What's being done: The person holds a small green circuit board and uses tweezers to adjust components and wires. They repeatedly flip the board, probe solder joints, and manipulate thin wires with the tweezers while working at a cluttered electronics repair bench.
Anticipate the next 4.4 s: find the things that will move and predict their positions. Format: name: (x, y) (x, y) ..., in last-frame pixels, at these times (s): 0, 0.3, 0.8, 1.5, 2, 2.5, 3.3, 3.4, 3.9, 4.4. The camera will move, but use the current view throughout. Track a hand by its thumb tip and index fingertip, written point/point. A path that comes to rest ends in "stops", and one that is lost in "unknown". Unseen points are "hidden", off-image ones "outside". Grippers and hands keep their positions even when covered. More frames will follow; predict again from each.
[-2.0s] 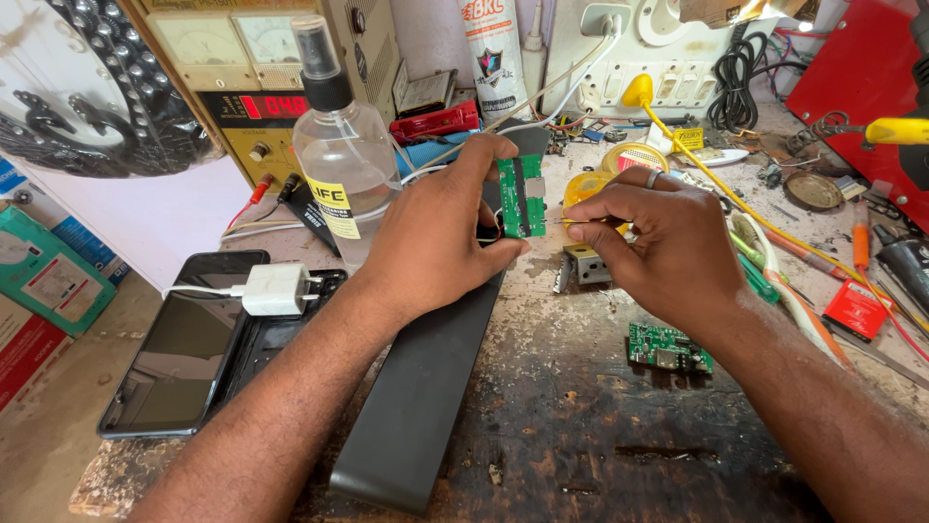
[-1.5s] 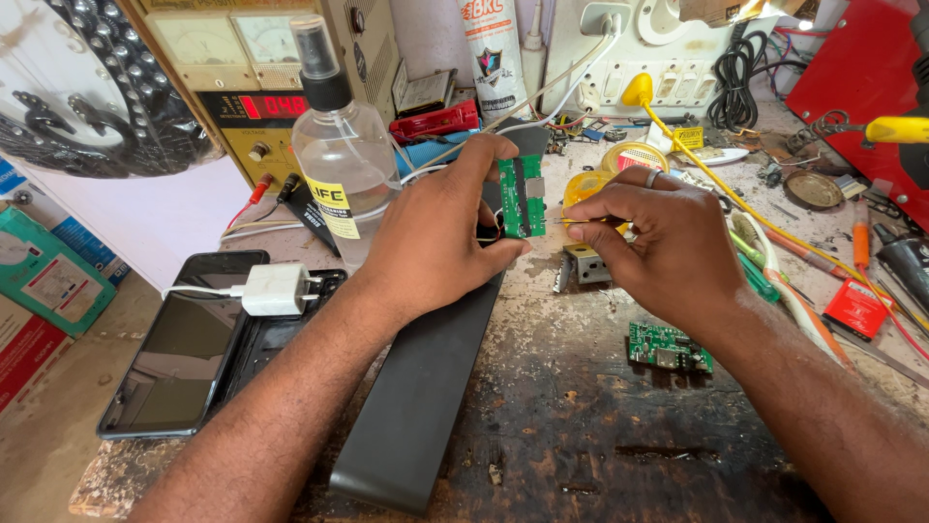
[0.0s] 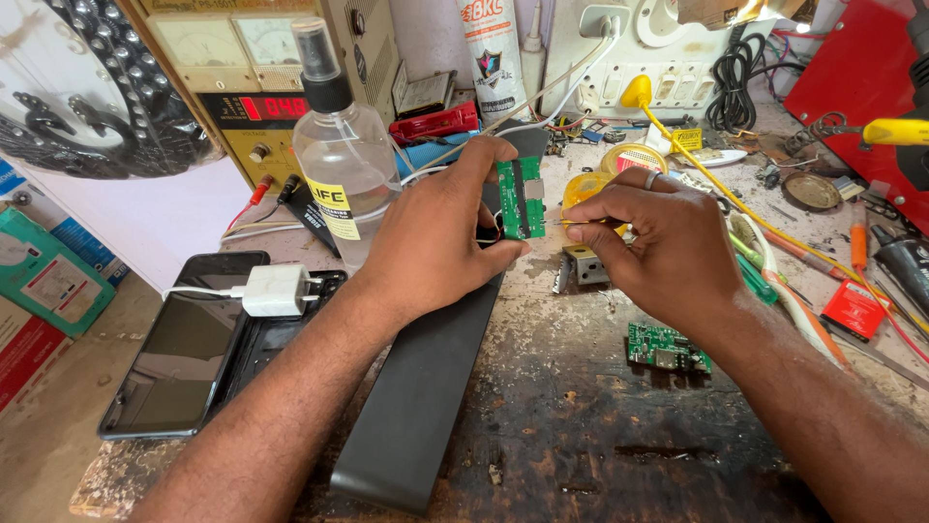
black tweezers: (598, 222) (597, 223) (597, 223) (628, 220) (610, 238) (612, 234) (613, 230) (615, 230) (609, 234) (614, 228)
left hand: (516, 250)/(505, 152) (516, 250)/(507, 154) (518, 250)/(509, 153) (526, 247)/(515, 140) (525, 252)/(508, 152) (532, 252)/(530, 137) (530, 258)/(531, 149) (525, 259)/(523, 155) (519, 259)/(517, 159) (528, 254)/(526, 144)
right hand: (578, 232)/(575, 216) (578, 232)/(573, 215) (577, 231)/(574, 214) (565, 231)/(575, 215) (554, 243)/(552, 230) (559, 234)/(558, 222) (550, 246)/(548, 237) (550, 245)/(549, 235) (548, 238)/(543, 234) (562, 238)/(549, 225)

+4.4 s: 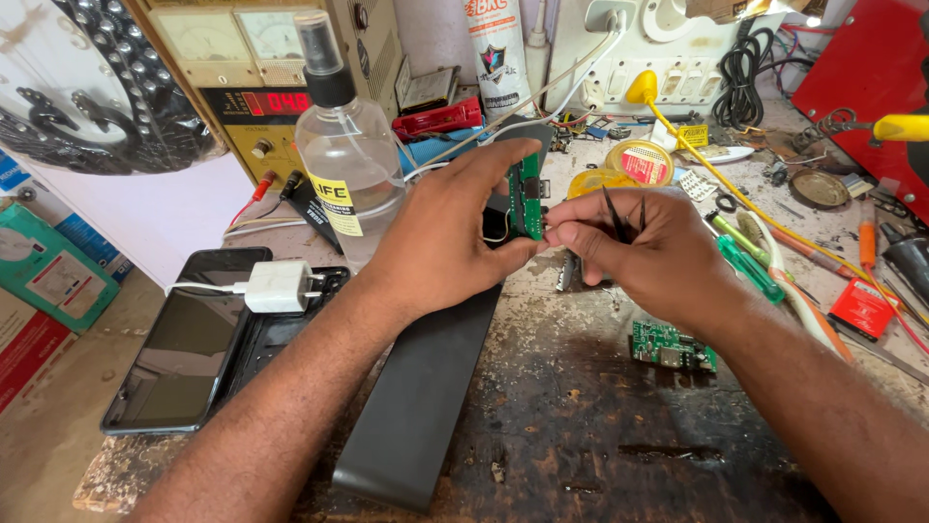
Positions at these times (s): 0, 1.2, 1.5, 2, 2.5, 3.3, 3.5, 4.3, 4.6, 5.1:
small green circuit board with wires: (527, 198) (526, 197) (529, 202) (532, 199) (547, 195) (539, 208) (544, 212) (538, 205) (538, 202) (531, 199)
black tweezers: (621, 224) (615, 227) (618, 227) (616, 224) (608, 226) (601, 224) (604, 223) (603, 223) (609, 225) (611, 228)
left hand: (534, 250)/(533, 138) (530, 247)/(527, 155) (539, 248)/(527, 163) (546, 250)/(528, 160) (543, 237)/(540, 155) (525, 190)/(530, 162) (529, 197)/(538, 164) (539, 204)/(533, 165) (516, 175)/(529, 156) (551, 260)/(537, 143)
right hand: (568, 234)/(555, 221) (561, 242)/(556, 224) (564, 237)/(559, 228) (568, 234)/(565, 211) (554, 238)/(551, 209) (556, 245)/(554, 218) (552, 235)/(551, 222) (549, 242)/(545, 216) (557, 246)/(553, 207) (558, 252)/(556, 210)

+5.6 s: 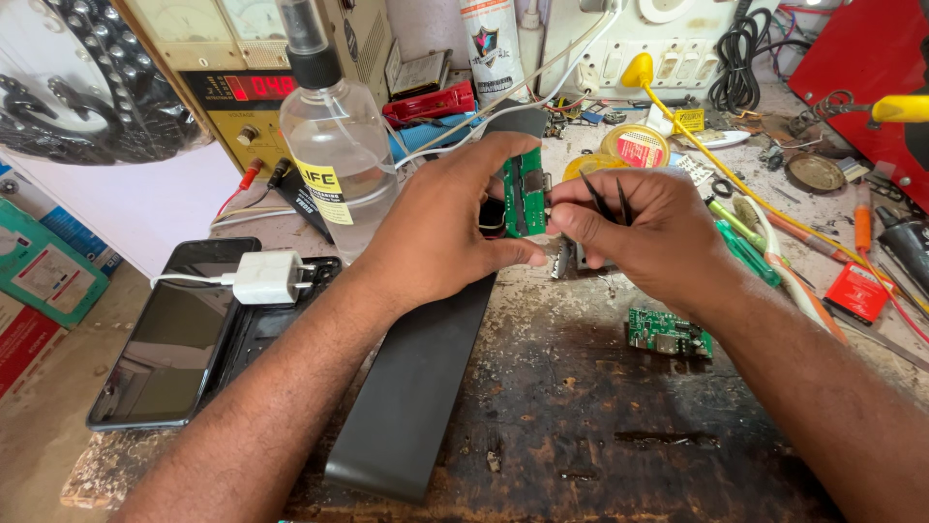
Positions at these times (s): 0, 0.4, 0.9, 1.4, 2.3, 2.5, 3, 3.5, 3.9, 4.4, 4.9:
black tweezers: (611, 208) (601, 217) (614, 221) (611, 219) (599, 225) stops
left hand: (544, 267)/(532, 141) (545, 264)/(529, 140) (531, 237)/(508, 138) (534, 246)/(519, 146) (525, 252)/(539, 146) (515, 255)/(539, 149) (524, 250)/(537, 147) (532, 255)/(531, 155) (531, 253)/(534, 151) (535, 255)/(535, 154) (533, 255)/(545, 148)
right hand: (565, 218)/(558, 201) (555, 221)/(552, 206) (565, 224)/(554, 207) (558, 230)/(555, 193) (547, 243)/(543, 214) (538, 245)/(536, 221) (540, 241)/(536, 222) (545, 237)/(543, 225) (541, 243)/(539, 230) (550, 240)/(545, 230) (553, 236)/(546, 236)

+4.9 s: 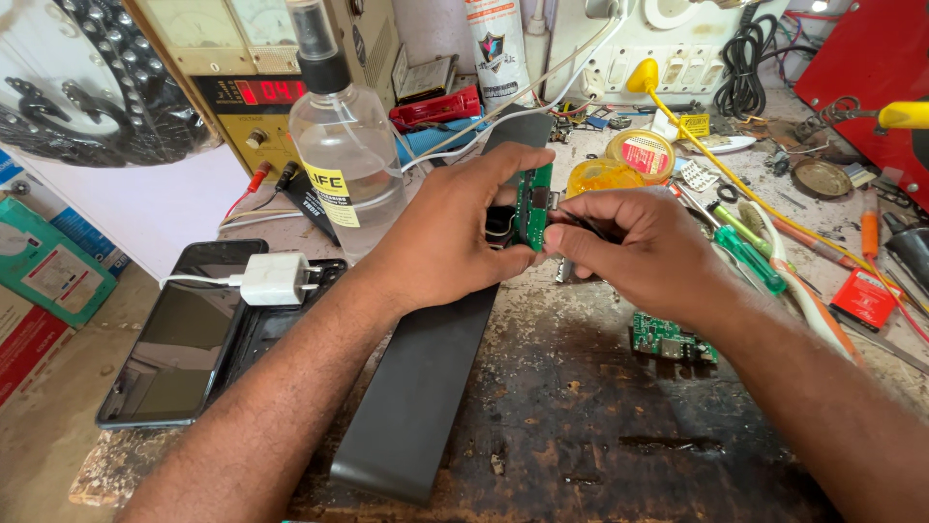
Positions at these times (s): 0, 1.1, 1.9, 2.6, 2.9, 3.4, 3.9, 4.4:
small green circuit board with wires: (533, 206) (520, 191) (519, 188) (521, 197) (521, 199) stops
black tweezers: (597, 228) (619, 224) (613, 224) (582, 230) (580, 231) (580, 235) stops
left hand: (536, 257)/(549, 152) (523, 243)/(532, 141) (519, 240)/(535, 136) (522, 243)/(531, 145) (522, 245)/(534, 146) (526, 247)/(536, 146) stops
right hand: (556, 238)/(550, 238) (586, 255)/(579, 218) (582, 235)/(572, 211) (561, 241)/(550, 216) (566, 236)/(550, 217) (569, 235)/(552, 220) (569, 236)/(555, 231) (566, 241)/(553, 232)

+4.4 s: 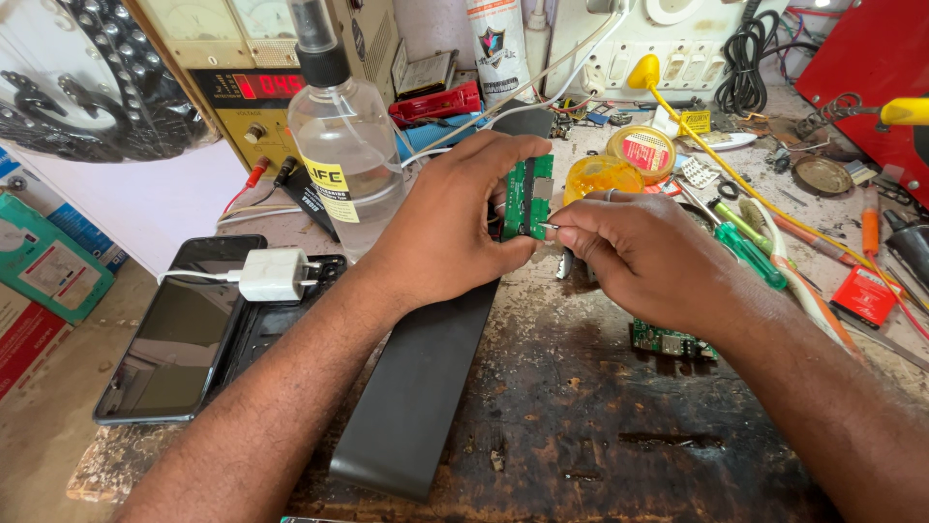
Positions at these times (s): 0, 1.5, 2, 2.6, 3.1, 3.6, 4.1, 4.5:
small green circuit board with wires: (528, 198) (538, 194) (537, 190) (512, 157) (532, 172) (535, 189) (542, 194) (560, 188)
black tweezers: (585, 234) (594, 236) (643, 197) (636, 277) (618, 297) stops
left hand: (529, 242)/(544, 143) (528, 244)/(527, 63) (544, 243)/(546, 134) (496, 190)/(538, 122) (506, 166)/(543, 144) (527, 210)/(522, 152) (528, 230)/(549, 151) (511, 201)/(521, 154)
right hand: (569, 236)/(556, 228) (567, 238)/(558, 233) (619, 202)/(605, 196) (603, 314)/(599, 296) (572, 277)/(588, 244) (543, 231)/(554, 159) (546, 234)/(567, 172) (562, 228)/(583, 163)

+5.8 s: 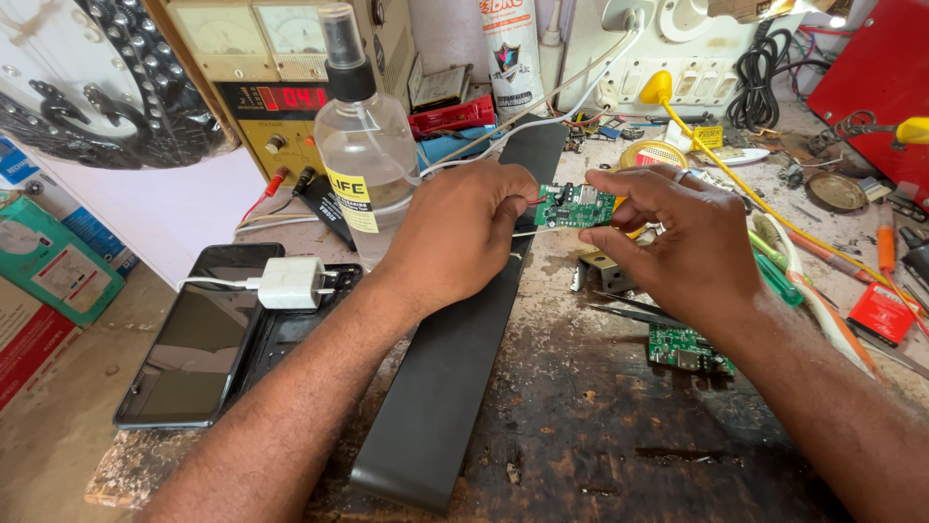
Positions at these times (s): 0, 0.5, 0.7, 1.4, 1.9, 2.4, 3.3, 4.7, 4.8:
left hand: (509, 202)/(528, 192) (526, 205)/(525, 203) (522, 205)/(522, 205) (522, 204)/(523, 205) (517, 210)/(525, 209) (513, 192)/(518, 195) (520, 186)/(518, 188) stops
right hand: (587, 236)/(592, 178) (586, 233)/(590, 176) (587, 235)/(592, 177) (602, 225)/(597, 175) (617, 207)/(601, 176) (611, 206)/(598, 183) (609, 209)/(594, 184) (572, 222)/(577, 201) (555, 227)/(561, 212)

